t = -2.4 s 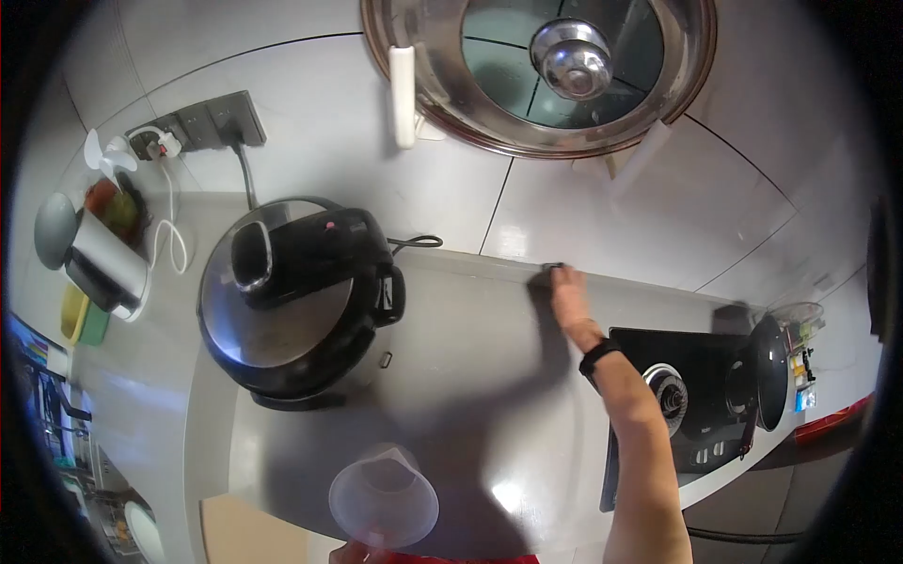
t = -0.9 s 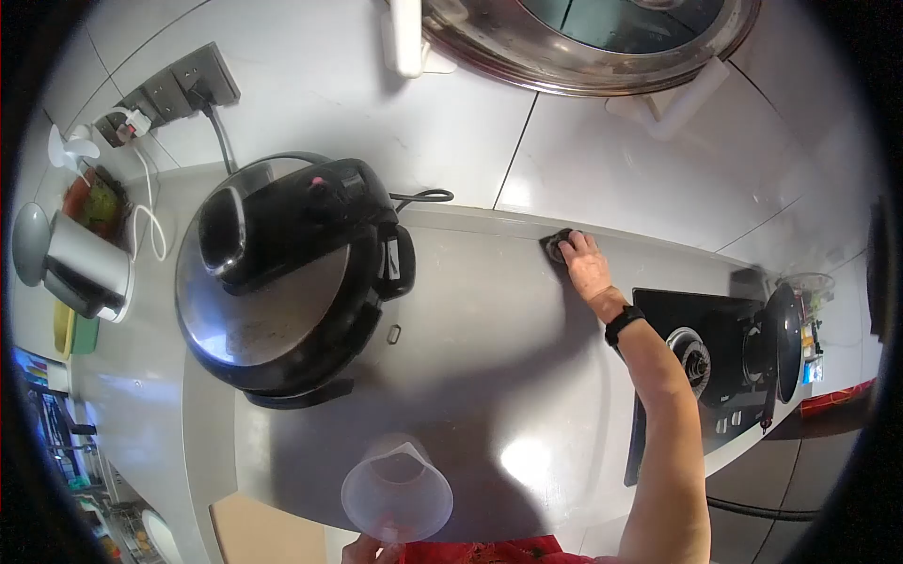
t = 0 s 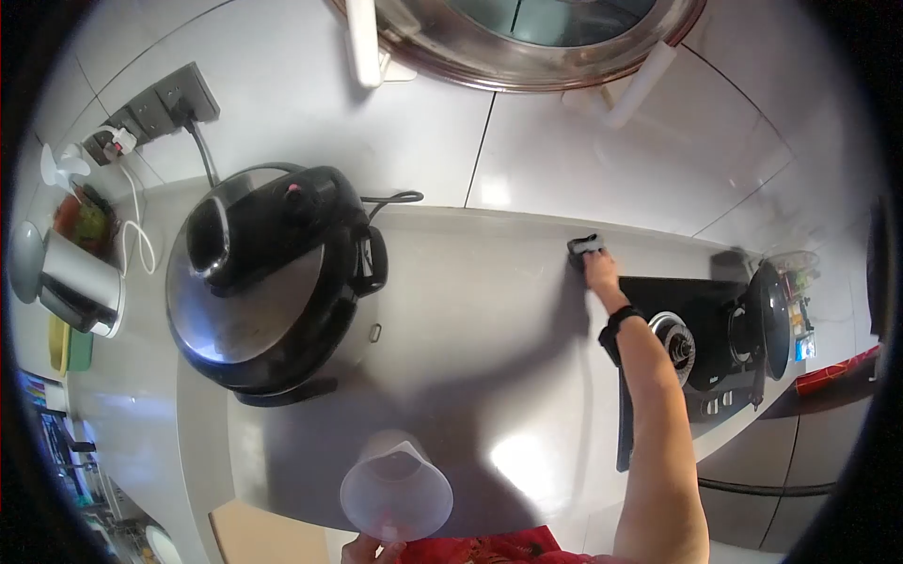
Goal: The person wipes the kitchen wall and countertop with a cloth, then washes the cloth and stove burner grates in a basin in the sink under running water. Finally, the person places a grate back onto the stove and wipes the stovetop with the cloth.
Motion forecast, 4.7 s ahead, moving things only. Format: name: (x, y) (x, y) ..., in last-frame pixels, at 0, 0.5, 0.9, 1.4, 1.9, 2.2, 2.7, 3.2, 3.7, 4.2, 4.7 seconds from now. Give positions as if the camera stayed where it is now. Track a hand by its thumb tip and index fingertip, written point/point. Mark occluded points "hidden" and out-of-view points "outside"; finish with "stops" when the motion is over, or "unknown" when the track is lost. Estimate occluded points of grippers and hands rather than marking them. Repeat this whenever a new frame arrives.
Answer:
small dark grey cloth: (584, 250) (432, 246) (472, 439) (561, 249) (602, 353) (592, 453) (588, 368) (526, 285) (387, 391) (368, 511) (294, 427)
translucent plastic measuring jug: (397, 488) (355, 490) (395, 463) (472, 322) (490, 249) (477, 230) (464, 249) stops
left hand: (395, 539)/(395, 530) (364, 537)/(364, 529) (396, 523)/(394, 508) (468, 391)/(464, 390) (494, 307)/(494, 312) (493, 274)/(486, 277) (471, 303)/(461, 286) outside/(375, 563) outside outside outside
right hand: (585, 255)/(588, 250) (428, 266)/(431, 244) (492, 448)/(471, 433) (567, 261)/(573, 247) (600, 370)/(614, 354) (590, 467)/(600, 446) (597, 383)/(599, 361) (532, 302)/(532, 285) (400, 411)/(390, 383) (383, 514)/(373, 498) (307, 441)/(297, 418)

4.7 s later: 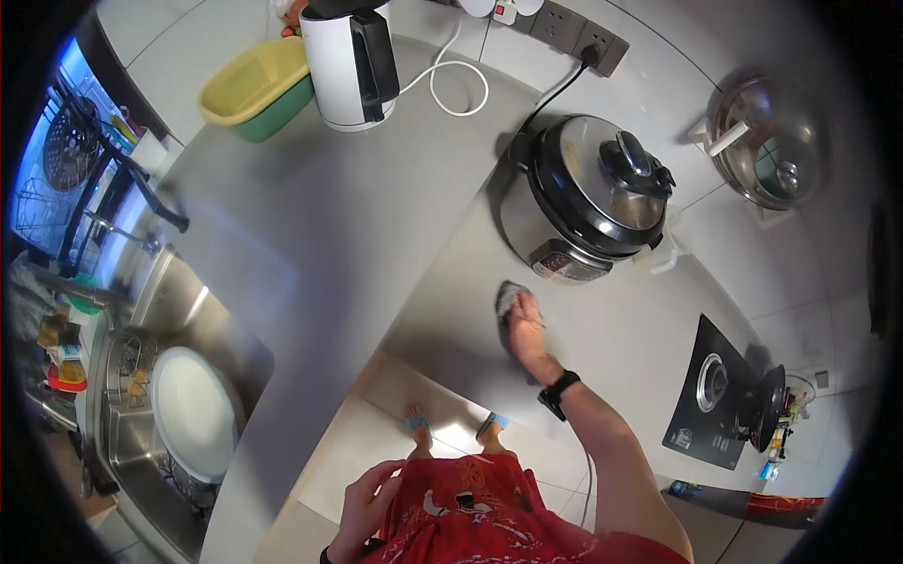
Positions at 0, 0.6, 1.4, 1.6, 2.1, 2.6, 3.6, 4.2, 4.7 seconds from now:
small dark grey cloth: (509, 300) (478, 209) (423, 344) (430, 366) (519, 421) (610, 464) (489, 425) (450, 394) (396, 344)
left hand: (397, 481)/(400, 466) (375, 465)/(381, 455) (387, 492)/(386, 475) (400, 498)/(397, 480) (467, 529)/(466, 513) (503, 556)/(502, 541) (366, 535)/(365, 519) (331, 537)/(328, 521) (339, 526)/(335, 510)
right hand: (517, 316)/(518, 294) (474, 223)/(481, 203) (421, 362)/(416, 342) (434, 383)/(425, 367) (512, 435)/(508, 427) (615, 473)/(611, 463) (504, 408)/(492, 410) (454, 412)/(453, 393) (401, 355)/(396, 345)

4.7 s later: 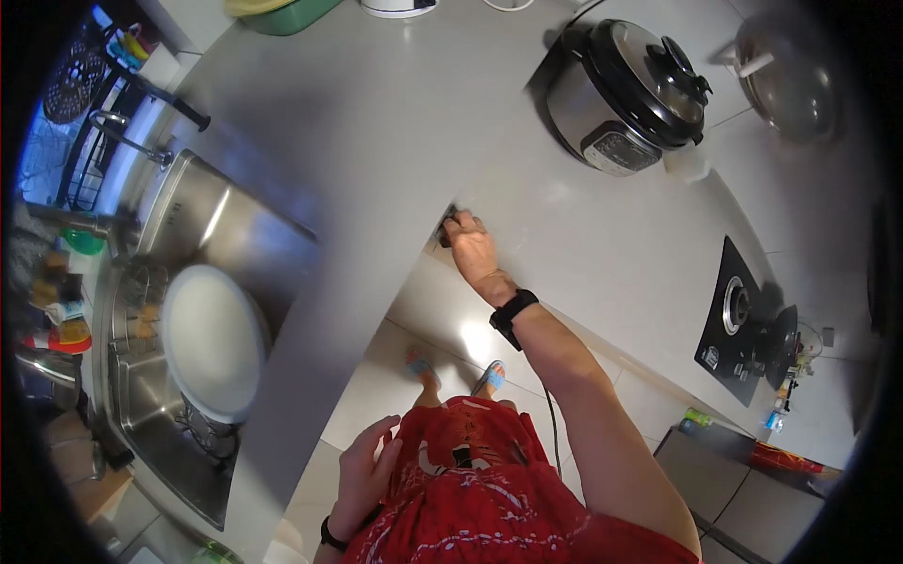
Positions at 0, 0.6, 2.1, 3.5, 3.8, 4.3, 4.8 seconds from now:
small dark grey cloth: (450, 226) (453, 227) (433, 297) (451, 195) (517, 87) (537, 64) (410, 276)
left hand: (401, 443)/(396, 422) (403, 442)/(397, 422) (407, 466)/(404, 446) (368, 466)/(366, 440) (363, 407)/(361, 379) (377, 377)/(369, 347) (328, 522)/(319, 501)
right hand: (456, 237)/(451, 227) (467, 245)/(460, 234) (443, 307)/(441, 295) (450, 198)/(472, 190) (518, 87)/(536, 89) (532, 62)/(542, 76) (396, 279)/(415, 282)

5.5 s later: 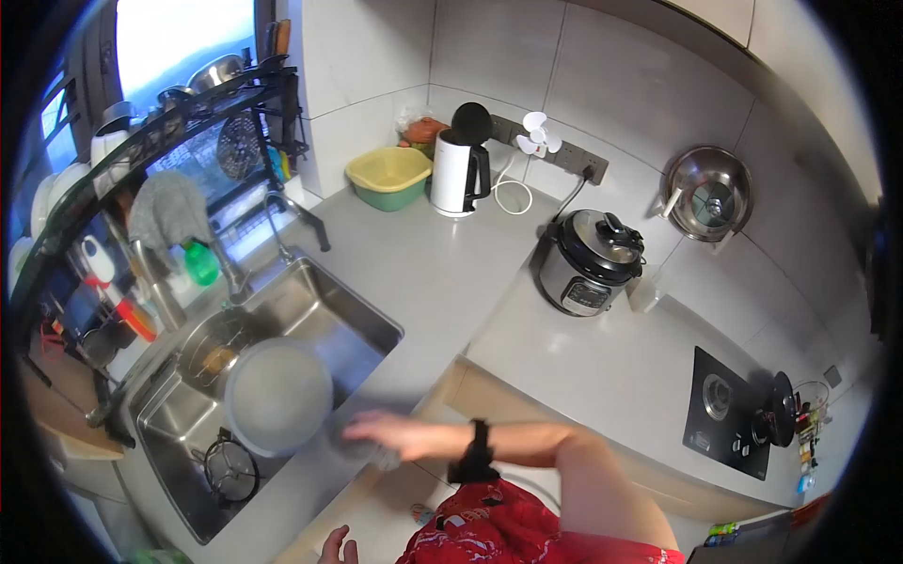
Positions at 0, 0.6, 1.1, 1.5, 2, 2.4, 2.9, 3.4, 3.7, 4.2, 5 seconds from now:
small dark grey cloth: (370, 446) (623, 202) (609, 194) (619, 198) (536, 265) (413, 320) (268, 373) (273, 393) (288, 395) (306, 383) (308, 389)
black round burner grate: (230, 470) (230, 470) (230, 470) (230, 470) (230, 470) (230, 470) (230, 470) (230, 470) (230, 470) (230, 470) (235, 449)
left hand: (349, 544)/(344, 530) (417, 383)/(413, 373) (458, 305)/(452, 303) (462, 303)/(457, 299) (423, 347)/(417, 335) (317, 440)/(306, 430) (253, 528)/(242, 522) (184, 505)/(182, 502) (164, 435)/(169, 438) (181, 443)/(182, 448) (198, 402)/(204, 409)
right hand: (378, 460)/(351, 431) (628, 202)/(623, 196) (596, 203)/(593, 200) (606, 206)/(606, 204) (544, 246)/(531, 250) (384, 297)/(393, 307) (255, 369)/(254, 366) (289, 401)/(278, 401) (300, 399)/(297, 400) (307, 373)/(304, 374) (199, 331)/(188, 300)

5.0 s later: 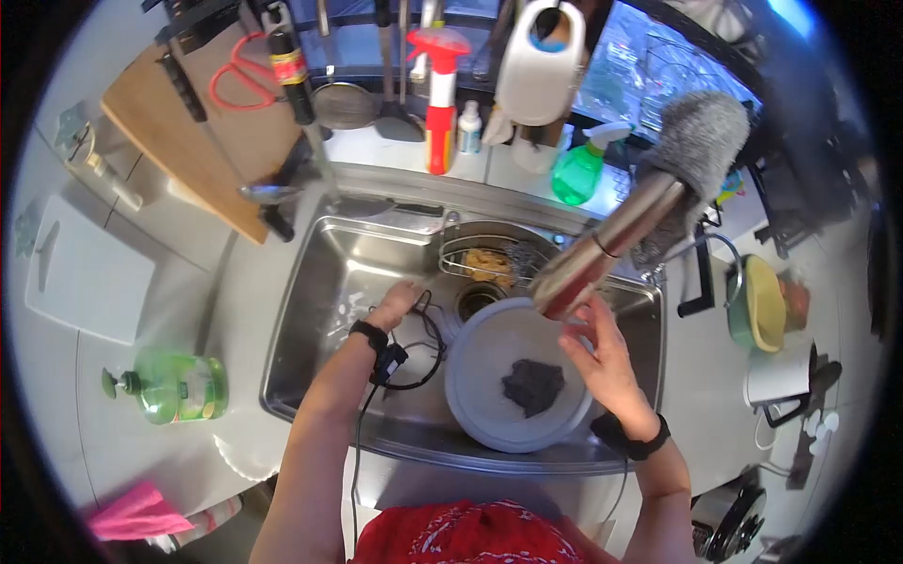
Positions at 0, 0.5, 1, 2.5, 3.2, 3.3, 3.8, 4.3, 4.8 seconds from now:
steel faucet with swivel spray head: (578, 271) (535, 226) (530, 222) (524, 267) (522, 256) (514, 260) (495, 249) (496, 264) (493, 224)
left hand: (424, 286)/(420, 288) (414, 297)/(413, 292) (395, 326)/(391, 316) (351, 389)/(358, 377) (339, 399)/(344, 389) (343, 404)/(346, 391) (382, 430)/(379, 415) (385, 435)/(384, 419) (390, 436)/(388, 420)
right hand: (561, 343)/(585, 286) (545, 321)/(564, 256) (574, 320)/(582, 290) (521, 283)/(533, 261) (515, 277)/(529, 247) (512, 281)/(524, 251) (501, 268)/(504, 238) (505, 280)/(502, 253) (496, 250)/(507, 218)

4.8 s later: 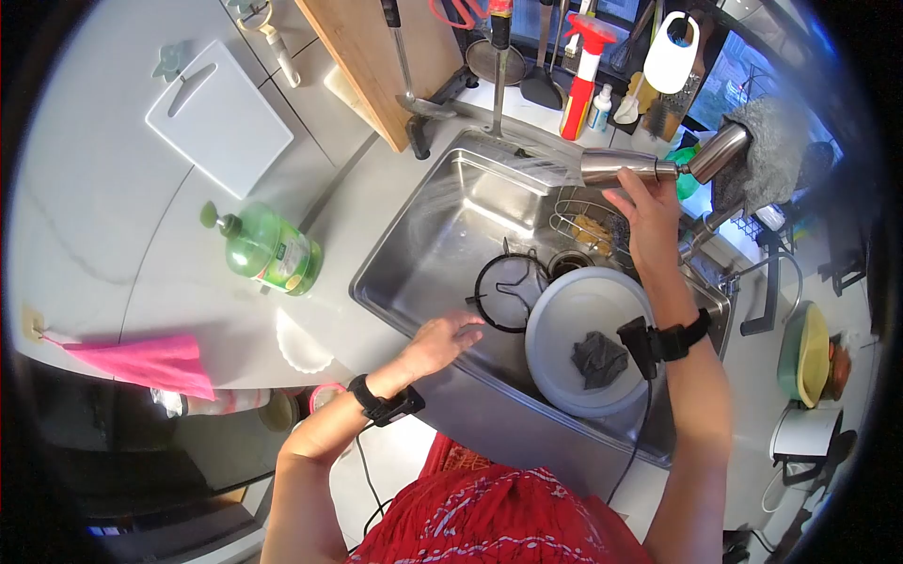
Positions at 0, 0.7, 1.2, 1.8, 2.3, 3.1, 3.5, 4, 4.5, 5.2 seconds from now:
steel faucet with swivel spray head: (621, 168) (630, 165) (642, 176) (671, 206) (677, 212) (710, 243) (735, 302) (738, 293) (738, 315) (728, 334)
left hand: (479, 336)/(480, 323) (479, 337)/(481, 325) (484, 340)/(484, 325) (487, 341)/(487, 328) (484, 346)/(485, 332) (494, 353)/(495, 340) (504, 360)/(507, 346) (507, 360)/(511, 346) stops
right hand: (627, 175)/(635, 159) (629, 171)/(643, 158) (639, 181)/(651, 172) (668, 206)/(685, 194) (672, 219)/(691, 198) (706, 260)/(721, 228) (732, 318)/(749, 284) (738, 311)/(753, 275) (736, 330)/(753, 306) (728, 345)/(736, 323)

